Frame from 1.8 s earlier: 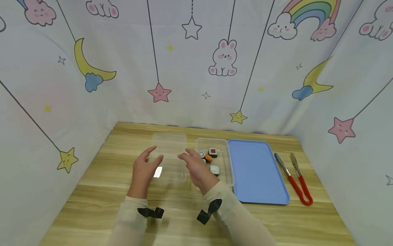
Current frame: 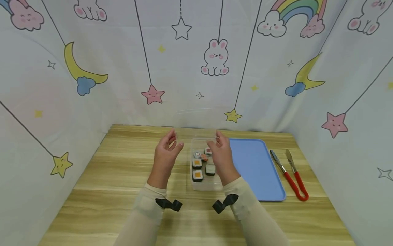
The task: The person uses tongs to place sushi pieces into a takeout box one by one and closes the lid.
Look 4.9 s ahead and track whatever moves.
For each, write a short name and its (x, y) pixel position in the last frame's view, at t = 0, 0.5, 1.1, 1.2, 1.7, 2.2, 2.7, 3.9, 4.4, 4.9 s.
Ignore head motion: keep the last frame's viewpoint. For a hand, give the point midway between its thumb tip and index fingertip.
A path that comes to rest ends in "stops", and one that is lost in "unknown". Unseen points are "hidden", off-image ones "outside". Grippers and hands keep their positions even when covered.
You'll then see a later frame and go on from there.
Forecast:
clear plastic box lid: (196, 133) (199, 133) (201, 143) (202, 144) (205, 150) (206, 156) (208, 160) stops
left hand: (176, 136) (174, 133) (178, 135) (179, 136) (183, 142) (187, 148) (192, 150) (194, 153) (198, 152) (202, 157)
right hand: (209, 134) (217, 133) (219, 138) (219, 140) (221, 146) (221, 155) (223, 161) (222, 163) (219, 155) (207, 158)

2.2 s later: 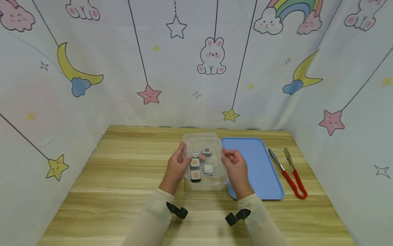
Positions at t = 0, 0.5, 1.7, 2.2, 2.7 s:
left hand: (184, 149) (189, 151) (191, 154) (195, 152) (200, 157)
right hand: (219, 154) (221, 160) (220, 163) (216, 155) (205, 158)

